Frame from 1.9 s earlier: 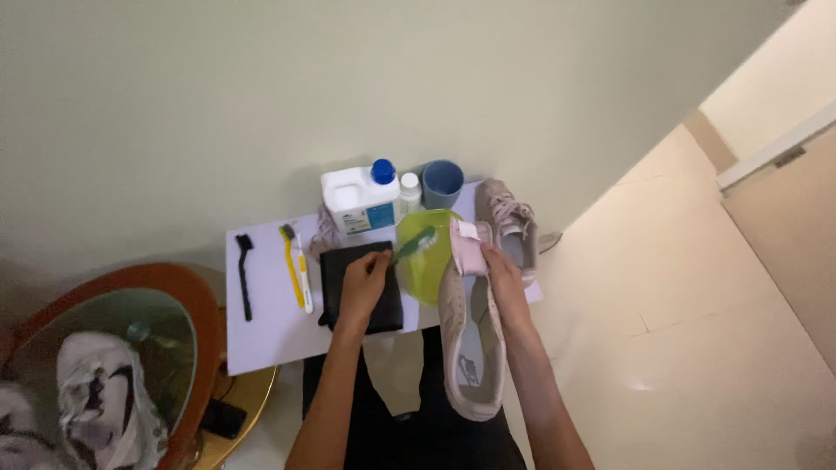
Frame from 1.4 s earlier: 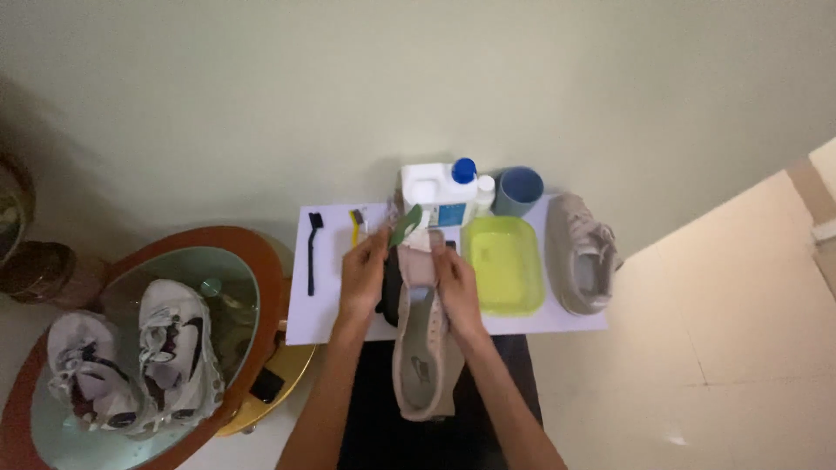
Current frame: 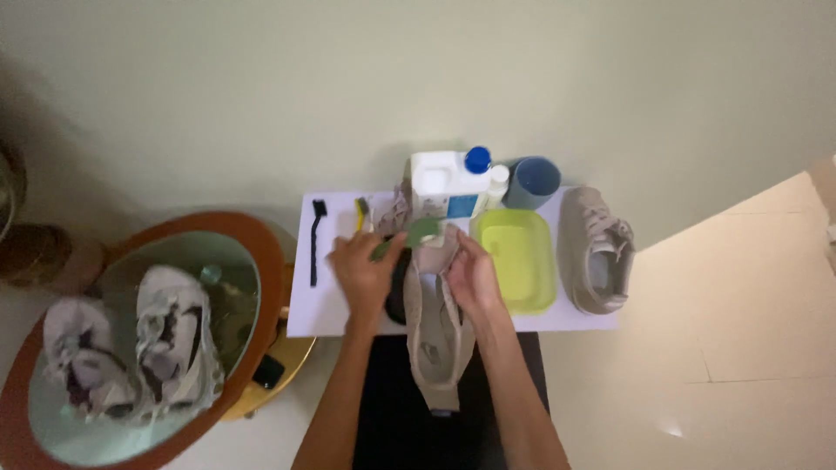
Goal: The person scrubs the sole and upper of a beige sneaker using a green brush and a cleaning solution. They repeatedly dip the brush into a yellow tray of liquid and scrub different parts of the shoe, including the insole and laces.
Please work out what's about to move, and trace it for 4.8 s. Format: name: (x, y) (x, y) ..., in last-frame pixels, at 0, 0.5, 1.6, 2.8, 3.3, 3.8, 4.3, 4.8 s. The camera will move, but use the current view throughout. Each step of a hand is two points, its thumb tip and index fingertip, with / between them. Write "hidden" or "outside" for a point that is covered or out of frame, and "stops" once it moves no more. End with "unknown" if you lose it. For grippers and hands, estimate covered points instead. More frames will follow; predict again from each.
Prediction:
green scrub brush: (408, 238) (394, 235) (409, 238) (390, 229) (423, 238) (390, 232) (381, 226) (422, 236)
left hand: (408, 238)/(383, 260) (388, 233)/(370, 259) (403, 236)/(383, 262) (383, 226)/(362, 251) (416, 231)/(394, 253) (384, 226)/(367, 245) (372, 223)/(361, 249) (415, 230)/(393, 253)
right hand: (459, 227)/(445, 216) (456, 233)/(443, 222) (456, 231)/(445, 227) (412, 250)/(416, 241) (428, 251)/(436, 263) (417, 244)/(417, 238) (420, 245)/(421, 240) (424, 252)/(428, 257)

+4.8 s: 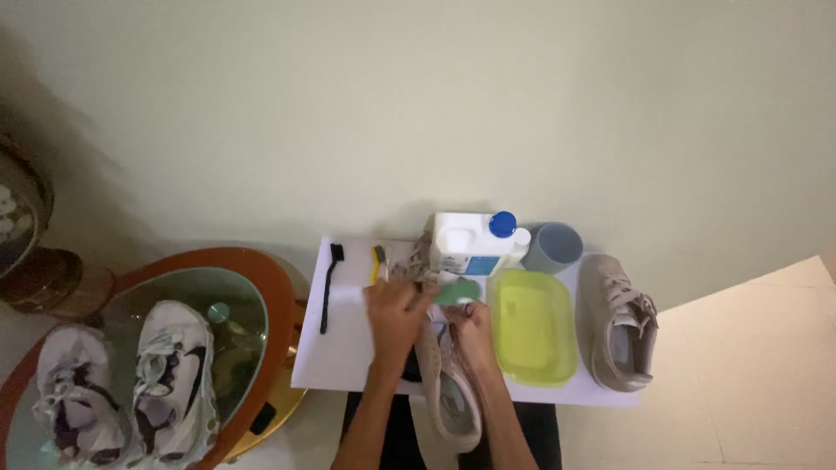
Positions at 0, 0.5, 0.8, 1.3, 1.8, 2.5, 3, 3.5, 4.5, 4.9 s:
green scrub brush: (445, 295) (442, 294) (446, 294) (444, 292) (429, 288) (438, 290) (452, 290) (438, 292) (413, 298) (416, 293)
left hand: (439, 288)/(415, 309) (441, 284)/(415, 305) (437, 288)/(413, 305) (436, 282)/(412, 307) (421, 285)/(408, 292) (427, 281)/(407, 304) (442, 280)/(424, 300) (422, 280)/(416, 301) (392, 285)/(391, 309) (393, 286)/(392, 307)
right hand: (444, 310)/(448, 316) (443, 308)/(447, 310) (440, 313)/(446, 318) (443, 306)/(442, 299) (437, 304)/(439, 300) (442, 307)/(443, 305) (441, 306)/(441, 309) (442, 309)/(443, 307) (442, 308)/(438, 298) (435, 304)/(433, 291)

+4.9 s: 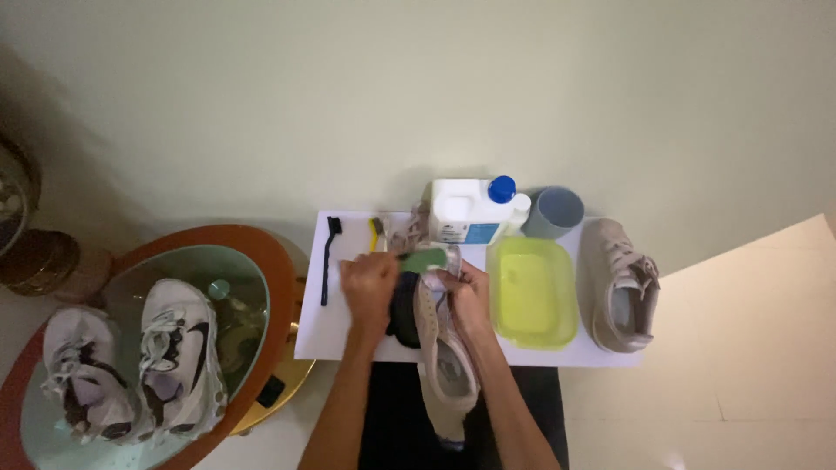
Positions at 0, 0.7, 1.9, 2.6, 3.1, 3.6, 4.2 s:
unlaced beige sneaker: (445, 336) (441, 333) (436, 315) (437, 310) (440, 321) stops
green scrub brush: (413, 262) (433, 273) (403, 239) (401, 239) (407, 238) (408, 251) (421, 260)
left hand: (389, 256)/(389, 277) (407, 251)/(401, 287) (419, 254)/(419, 249) (413, 254)/(417, 244) (427, 243)/(412, 244) (394, 253)/(387, 279) (406, 258)/(394, 291)
right hand: (432, 271)/(429, 259) (444, 276)/(441, 261) (437, 358)/(437, 329) (427, 321)/(432, 297) (444, 266)/(453, 242) (434, 237)/(425, 236) (452, 243)/(446, 240)

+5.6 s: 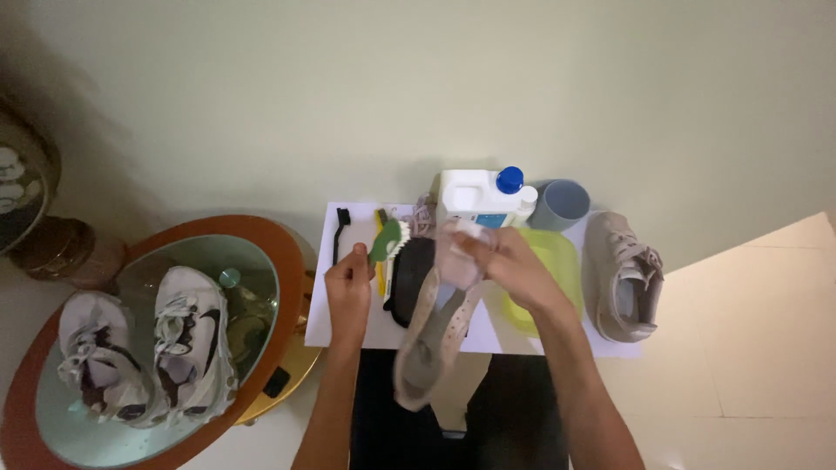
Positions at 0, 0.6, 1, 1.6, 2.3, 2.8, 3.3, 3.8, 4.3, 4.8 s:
unlaced beige sneaker: (436, 320) (451, 297) (458, 289) (445, 297) (444, 294) stops
green scrub brush: (383, 247) (469, 261) (481, 287) (457, 296) (452, 340) (419, 325) (446, 334) (461, 350) (434, 345) (409, 343)
left hand: (357, 246)/(363, 285) (454, 242)/(443, 293) (462, 277)/(463, 304) (441, 285)/(427, 318) (442, 327)/(416, 362) (409, 315)/(389, 346) (437, 316)/(413, 356) (444, 329)/(427, 370) (423, 333)/(402, 358) (395, 329)/(376, 363)
right hand: (453, 236)/(460, 267) (527, 280)/(518, 280) (526, 327)/(520, 310) (482, 341)/(471, 337) (459, 359)/(452, 342) (451, 362)/(441, 343) (453, 364)/(450, 349) (461, 363)/(458, 333) (450, 366)/(449, 334) (451, 366)/(447, 336)

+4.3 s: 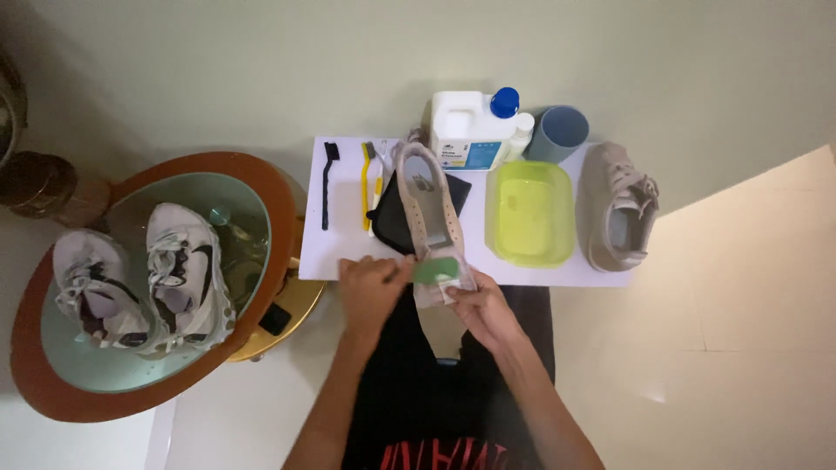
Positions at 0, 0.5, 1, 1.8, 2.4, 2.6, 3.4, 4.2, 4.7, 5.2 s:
unlaced beige sneaker: (431, 219) (432, 221) (430, 218) (427, 215) (449, 207) (454, 209) (444, 207) stops
green scrub brush: (425, 272) (400, 269) (450, 281) (481, 231) (526, 204) (531, 198) (530, 225) (520, 197) (517, 198) (528, 195)
left hand: (413, 261)/(393, 284) (385, 255)/(367, 288) (433, 264)/(415, 296) (465, 231)/(456, 253) (518, 207)/(508, 199) (522, 206)/(519, 196) (520, 222)/(514, 218) (512, 197)/(516, 185) (506, 205)/(496, 201) (513, 193)/(501, 203)
right hand: (441, 292)/(440, 262) (441, 292)/(438, 264) (445, 295)/(448, 258) (442, 299)/(436, 263) (487, 278)/(477, 263) (497, 272)/(488, 267) (513, 272)/(510, 264) (518, 272)/(520, 266) (511, 277)/(511, 274) (509, 274)/(500, 264)

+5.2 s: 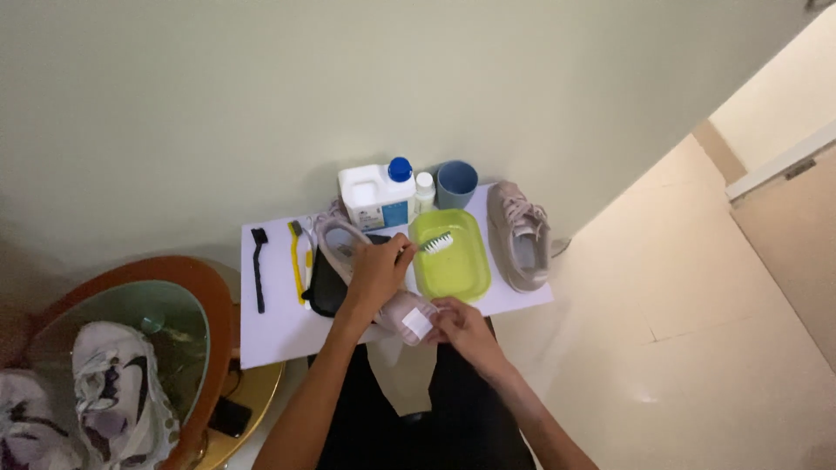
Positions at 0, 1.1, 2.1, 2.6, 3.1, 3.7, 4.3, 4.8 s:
unlaced beige sneaker: (362, 270) (347, 279) (339, 281) (346, 278) (339, 278) (340, 277) (344, 274) (347, 274)
green scrub brush: (430, 245) (344, 319) (347, 310) (341, 317) (316, 318) (341, 317) (361, 320) (352, 308)
left hand: (415, 246)/(410, 256) (336, 316)/(319, 338) (319, 301)/(320, 317) (316, 307)/(317, 325) (290, 315)/(290, 330) (319, 304)/(311, 334) (338, 309)/(329, 333) (325, 300)/(323, 328)
right hand: (433, 317)/(425, 310) (371, 338)/(355, 315) (349, 338)/(337, 315) (369, 338)/(355, 311) (357, 340)/(342, 307) (365, 343)/(351, 316) (370, 342)/(360, 314) (368, 337)/(359, 311)

